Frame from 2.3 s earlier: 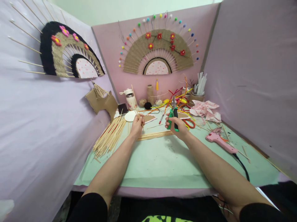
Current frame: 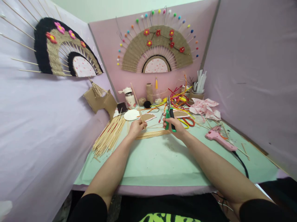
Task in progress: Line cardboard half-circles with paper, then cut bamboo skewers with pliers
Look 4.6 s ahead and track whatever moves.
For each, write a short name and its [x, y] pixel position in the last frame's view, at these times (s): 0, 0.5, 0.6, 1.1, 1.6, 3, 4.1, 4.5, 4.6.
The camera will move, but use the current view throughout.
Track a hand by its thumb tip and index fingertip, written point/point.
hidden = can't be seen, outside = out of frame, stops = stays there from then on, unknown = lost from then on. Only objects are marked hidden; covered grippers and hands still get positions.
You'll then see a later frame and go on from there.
green-handled pliers: [169, 113] [168, 114] [168, 114] [167, 115] [159, 124] [169, 113] [174, 110] [170, 105] [169, 105]
small bunch of bamboo skewers: [140, 112] [141, 112] [141, 112] [144, 112] [145, 112] [152, 113] [165, 123] [163, 122] [163, 122]
left hand: [146, 124]/[146, 125] [147, 125]/[147, 126] [147, 124]/[147, 126] [149, 124]/[149, 125] [149, 124]/[150, 125] [161, 129]/[160, 129] [170, 138]/[167, 137] [170, 137]/[166, 135] [169, 135]/[166, 133]
right hand: [165, 119]/[166, 114] [165, 120]/[164, 115] [164, 120]/[164, 115] [163, 121]/[163, 116] [159, 132]/[155, 127] [164, 121]/[164, 113] [172, 115]/[165, 109] [167, 111]/[162, 105] [167, 112]/[162, 105]

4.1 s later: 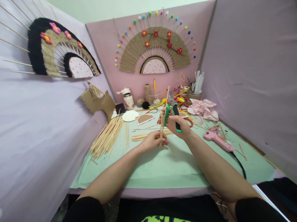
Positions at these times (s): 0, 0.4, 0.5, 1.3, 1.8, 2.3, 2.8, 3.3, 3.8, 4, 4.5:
green-handled pliers: [171, 111] [167, 106] [167, 106] [173, 107] [169, 111] [168, 111] [167, 111] [167, 111] [167, 112] [167, 112] [162, 116]
small bunch of bamboo skewers: [163, 125] [160, 123] [161, 123] [154, 122] [152, 124] [149, 121] [149, 121] [149, 121] [149, 121] [150, 121] [142, 110]
left hand: [168, 139]/[166, 138] [168, 138]/[165, 136] [167, 136]/[164, 134] [160, 128]/[159, 128] [157, 127]/[157, 128] [156, 128]/[154, 128] [154, 130]/[154, 132] [154, 128]/[155, 131] [154, 128]/[156, 129] [154, 129]/[156, 130] [142, 119]/[144, 120]
right hand: [169, 117]/[162, 110] [164, 113]/[160, 106] [164, 113]/[159, 107] [167, 113]/[165, 107] [164, 118]/[163, 110] [163, 119]/[162, 111] [163, 119]/[161, 113] [162, 119]/[161, 112] [162, 120]/[161, 113] [162, 120]/[161, 112] [158, 125]/[158, 119]

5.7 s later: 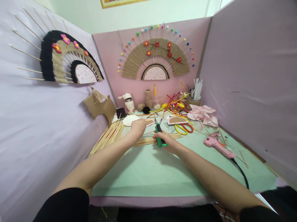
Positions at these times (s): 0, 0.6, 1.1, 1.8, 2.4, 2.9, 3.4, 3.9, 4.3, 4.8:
green-handled pliers: [158, 129] [159, 130] [159, 129] [159, 131] [159, 133] [159, 134] [172, 120] [177, 116] [174, 117] [171, 118]
small bunch of bamboo skewers: [148, 123] [149, 123] [149, 123] [150, 124] [150, 128] [147, 130] [150, 126] [146, 122] [130, 114] [137, 115]
left hand: [141, 123]/[142, 123] [142, 122]/[141, 122] [141, 122]/[141, 122] [142, 123]/[142, 122] [143, 127]/[143, 128] [140, 128]/[141, 129] [147, 130]/[149, 130] [144, 129]/[147, 128] [137, 115]/[137, 119] [143, 119]/[144, 120]

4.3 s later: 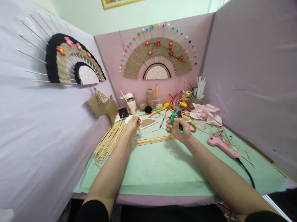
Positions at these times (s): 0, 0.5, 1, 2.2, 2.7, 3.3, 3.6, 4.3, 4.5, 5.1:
green-handled pliers: [176, 116] [173, 117] [172, 117] [171, 117] [170, 118] [169, 119] [168, 120] [161, 129] [162, 128] [164, 126]
small bunch of bamboo skewers: [132, 113] [139, 115] [145, 115] [142, 117] [142, 117] [144, 117] [145, 116] [148, 115] [150, 115] [152, 116]
left hand: [138, 114]/[139, 118] [145, 118]/[145, 119] [150, 122]/[150, 124] [147, 127]/[149, 126] [147, 127]/[150, 126] [147, 127]/[150, 127] [146, 126]/[150, 126] [140, 120]/[140, 120] [141, 117]/[140, 118] [143, 118]/[143, 118]
right hand: [174, 119]/[173, 117] [171, 121]/[171, 119] [170, 121]/[171, 119] [170, 122]/[170, 120] [169, 122]/[167, 120] [168, 123]/[166, 121] [164, 126]/[163, 122] [157, 134]/[158, 132] [158, 132]/[159, 131] [159, 130]/[160, 130]

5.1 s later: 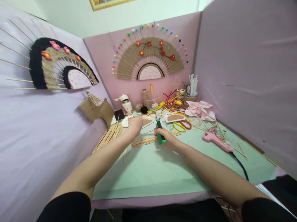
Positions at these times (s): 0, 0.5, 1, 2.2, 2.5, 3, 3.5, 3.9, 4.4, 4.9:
green-handled pliers: [159, 126] [158, 126] [158, 126] [159, 130] [161, 130] [167, 122] [171, 118] stops
small bunch of bamboo skewers: [148, 117] [147, 118] [147, 118] [147, 122] [147, 124] [147, 120] [150, 132] [149, 130] [140, 126] [138, 118]
left hand: [138, 119]/[138, 120] [138, 120]/[138, 120] [138, 120]/[138, 121] [137, 122]/[136, 121] [138, 125]/[137, 125] [141, 126]/[143, 125] [145, 138]/[146, 139] [144, 137]/[145, 138] [141, 130]/[142, 132] [141, 121]/[143, 123]
right hand: [154, 130]/[156, 130] [154, 131]/[156, 130] [154, 131]/[155, 130] [154, 134]/[157, 134] [157, 133]/[160, 133] [162, 123]/[163, 124] [167, 119]/[168, 120] [167, 119]/[168, 120] [167, 118]/[167, 118] [166, 119]/[165, 119]

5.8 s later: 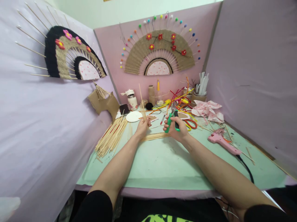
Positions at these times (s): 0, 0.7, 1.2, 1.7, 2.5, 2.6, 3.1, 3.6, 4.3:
green-handled pliers: [173, 117] [172, 117] [172, 117] [171, 117] [170, 117] [170, 117] [162, 126] stops
small bunch of bamboo skewers: [143, 113] [144, 113] [142, 114] [145, 115] [146, 114] [146, 113] [147, 112] [149, 115] [149, 118]
left hand: [149, 117]/[150, 118] [151, 118]/[151, 120] [152, 122]/[152, 124] [151, 124]/[152, 125] [152, 125]/[154, 126] [151, 124]/[153, 125] [140, 123]/[142, 123] [141, 121]/[141, 120] [139, 120]/[139, 120]
right hand: [170, 118]/[169, 117] [169, 119]/[168, 117] [169, 119]/[168, 117] [169, 119]/[167, 118] [168, 120]/[166, 119] [168, 120]/[166, 119] [158, 130]/[158, 127] [158, 130]/[160, 130] [158, 129]/[160, 130]

